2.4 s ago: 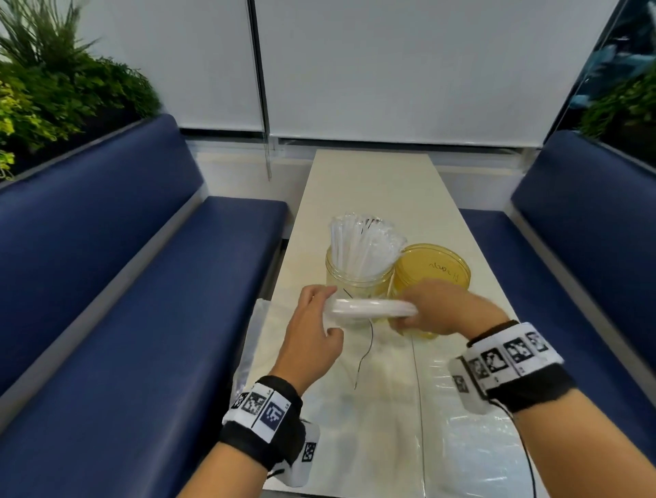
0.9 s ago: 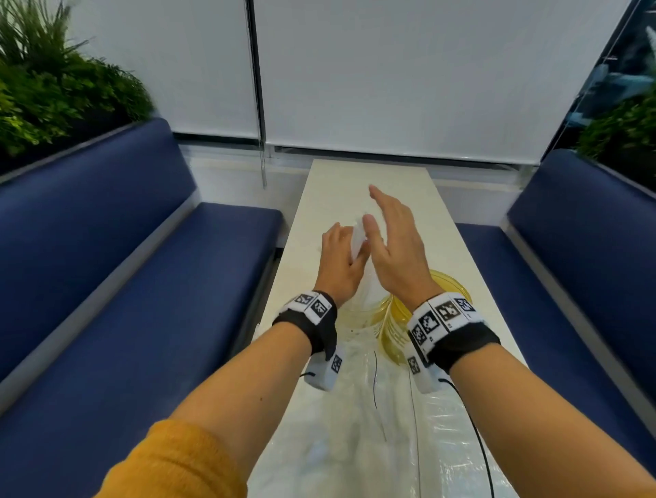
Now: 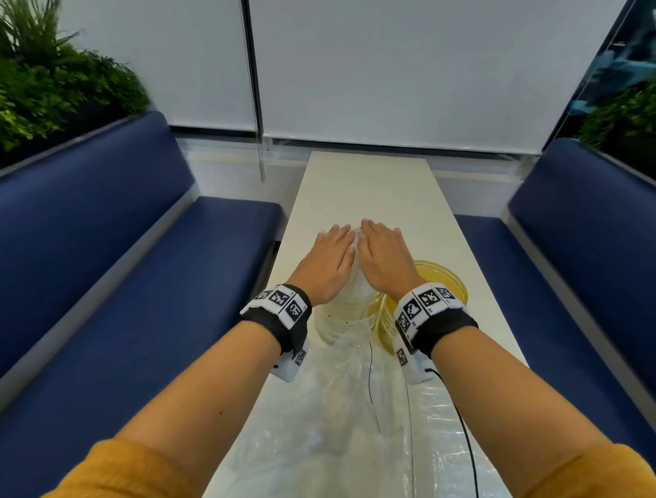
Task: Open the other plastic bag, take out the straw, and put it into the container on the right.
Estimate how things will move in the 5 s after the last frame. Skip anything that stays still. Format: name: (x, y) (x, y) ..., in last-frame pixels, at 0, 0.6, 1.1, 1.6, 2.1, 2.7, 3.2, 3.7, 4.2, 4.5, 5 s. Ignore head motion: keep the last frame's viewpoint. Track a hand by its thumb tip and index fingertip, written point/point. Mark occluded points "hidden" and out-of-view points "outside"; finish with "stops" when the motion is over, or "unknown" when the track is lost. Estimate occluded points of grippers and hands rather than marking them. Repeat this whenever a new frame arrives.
clear zip plastic bag: (449, 442) (449, 442) (482, 480) (503, 416) (415, 370) (419, 424) (437, 447) (425, 425) (446, 430) (430, 429) (429, 429)
left hand: (351, 248)/(354, 228) (341, 321)/(346, 322) (361, 400)/(357, 374) (395, 436)/(380, 401) (335, 335)/(347, 337) (404, 330)/(410, 344) (425, 356)/(420, 358) (381, 333)/(391, 332) (415, 362)/(384, 328) (336, 337)/(389, 324) (374, 353)/(396, 305)
right hand: (363, 238)/(362, 230) (433, 328)/(444, 356) (450, 391)/(444, 397) (529, 302)/(509, 313) (422, 313)/(423, 334) (403, 310)/(410, 342) (422, 337)/(424, 363) (461, 343)/(471, 362) (486, 351)/(503, 343) (526, 364)/(491, 353) (394, 362)/(406, 349)

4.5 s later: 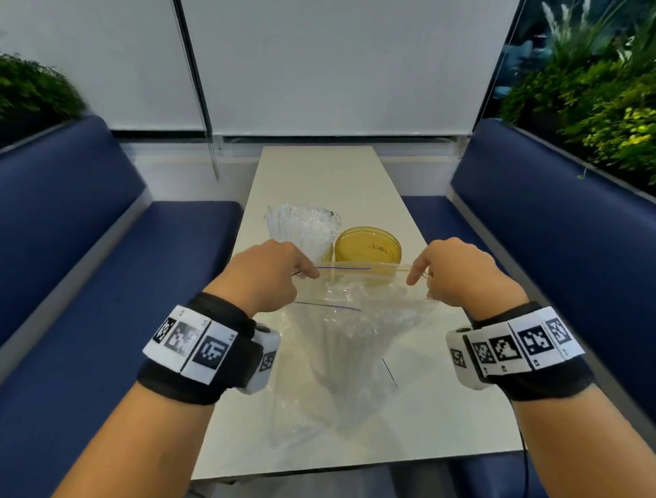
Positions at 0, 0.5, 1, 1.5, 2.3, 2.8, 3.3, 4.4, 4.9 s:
clear zip plastic bag: (354, 334) (354, 336) (357, 335) (353, 324) (338, 329) (332, 328) (338, 330) (345, 320) (349, 320)
bundle of clear wrapped straws: hidden hidden hidden hidden (298, 239) (298, 243) (304, 198) (364, 219) (361, 238)
left hand: (276, 280)/(324, 268) (312, 292)/(330, 254) (316, 288)/(322, 261) (360, 297)/(325, 261) (323, 265)/(329, 265) (320, 259)/(325, 258) (343, 271)/(325, 273) (304, 284)/(302, 275) (310, 283)/(312, 270)
right hand: (435, 286)/(409, 282) (331, 299)/(345, 292) (347, 291)/(349, 298) (342, 250)/(337, 254) (276, 242)/(291, 226) (271, 256)/(286, 228) (296, 169)/(297, 178) (347, 198)/(349, 207) (351, 223)/(374, 197)

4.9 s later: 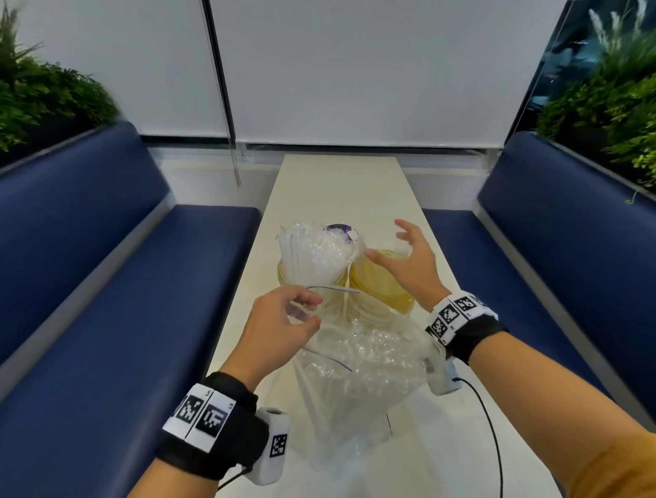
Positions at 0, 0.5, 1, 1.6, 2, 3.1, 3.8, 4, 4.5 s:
clear zip plastic bag: (359, 370) (358, 383) (355, 391) (352, 394) (333, 391) (349, 374) (361, 370) (362, 378) (348, 392)
bundle of clear wrapped straws: hidden hidden hidden (296, 293) (292, 275) (385, 239) hidden hidden hidden
left hand: (320, 317)/(322, 304) (316, 326)/(329, 289) (339, 330)/(325, 297) (330, 301)/(325, 303) (315, 291)/(318, 277) (314, 318)/(305, 302) (315, 312)/(328, 294) (317, 315)/(332, 290) (311, 321)/(325, 290)
right hand: (368, 250)/(395, 221) (322, 343)/(339, 328) (341, 333)/(332, 330) (273, 278)/(260, 267) (258, 289)/(287, 261) (368, 217)/(381, 205) (371, 228)/(380, 220) (321, 289)/(343, 296) (334, 368)/(335, 353)

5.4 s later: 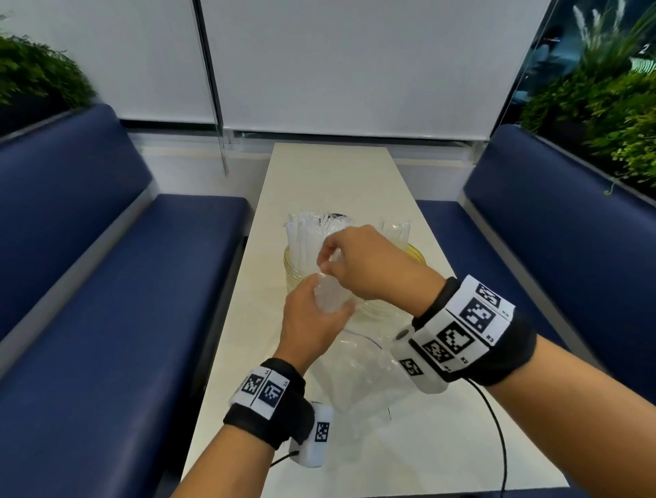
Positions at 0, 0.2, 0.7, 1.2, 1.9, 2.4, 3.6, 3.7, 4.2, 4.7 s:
clear zip plastic bag: (361, 370) (359, 367) (358, 369) (367, 366) (377, 352) (384, 348) (392, 358) (391, 361) (380, 371) (387, 367)
bundle of clear wrapped straws: (330, 291) (326, 274) (324, 275) (364, 219) (422, 197) (407, 228) hidden hidden hidden hidden
left hand: (358, 298)/(338, 287) (343, 286)/(339, 277) (344, 302)/(341, 271) (371, 320)/(348, 287) (342, 326)/(329, 289) (341, 318)/(330, 292) (338, 325)/(352, 285) (343, 326)/(356, 286) (339, 333)/(359, 289) (360, 338)/(362, 293)
right hand: (322, 261)/(319, 256) (289, 282)/(320, 252) (302, 276)/(306, 272) (347, 164)/(346, 177) (427, 139)/(427, 141) (396, 199)/(397, 197) (383, 223)/(391, 242) (357, 272)/(373, 288) (361, 357)/(368, 346) (370, 326)/(383, 324)

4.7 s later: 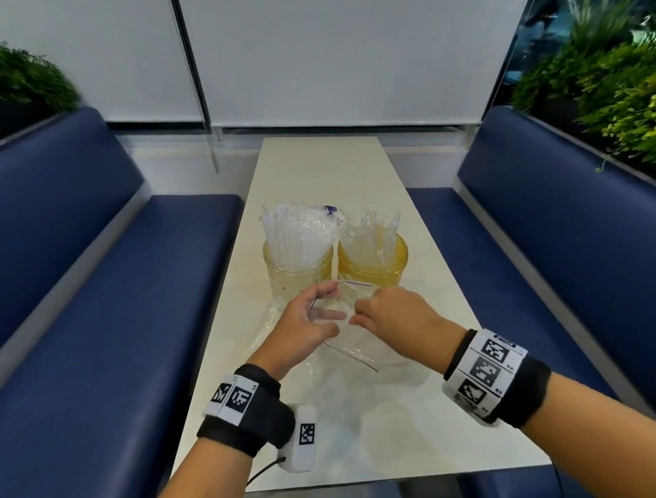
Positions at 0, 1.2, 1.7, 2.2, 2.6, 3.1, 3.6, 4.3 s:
clear zip plastic bag: (367, 354) (362, 355) (387, 348) (387, 349) (390, 349) (385, 346) (386, 345) (384, 362)
bundle of clear wrapped straws: hidden (335, 261) (415, 132) (387, 224) (365, 224) hidden hidden hidden
left hand: (340, 328)/(341, 283) (353, 291)/(350, 286) (368, 318)/(354, 291) (358, 313)/(348, 288) (353, 315)/(351, 289) (344, 316)/(348, 290) (342, 316)/(350, 286) (356, 333)/(367, 284)
right hand: (349, 315)/(363, 312) (313, 263)/(315, 262) (402, 82)/(407, 77) (365, 209)/(370, 207) (380, 179)/(384, 164) (343, 169)/(340, 157) (371, 210)/(373, 211) (368, 337)/(377, 317)

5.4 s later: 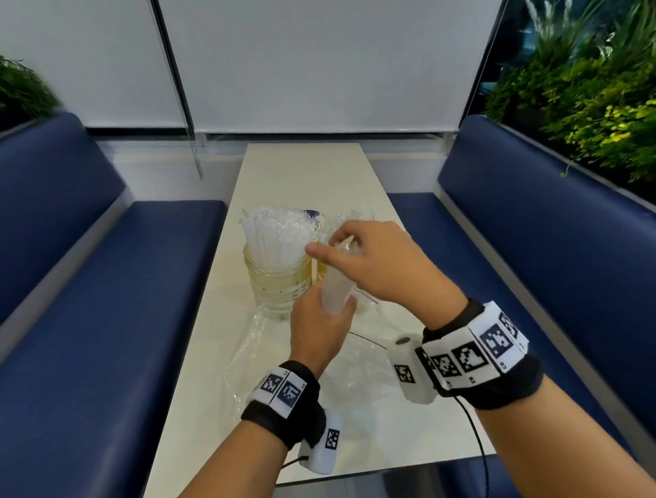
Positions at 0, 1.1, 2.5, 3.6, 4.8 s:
clear zip plastic bag: (369, 349) (371, 349) (372, 344) (378, 358) (355, 334)
bundle of clear wrapped straws: (338, 282) (366, 184) hidden hidden hidden
bundle of clear wrapped straws: hidden hidden hidden (352, 317) (346, 198)
left hand: (356, 292)/(344, 287) (353, 320)/(338, 292) (332, 329)/(339, 285) (370, 345)/(353, 289) (351, 304)/(335, 291)
right hand: (304, 249)/(328, 242) (351, 147)/(351, 137) (333, 205)/(336, 210) (356, 317)/(359, 298) (337, 129)/(333, 134)

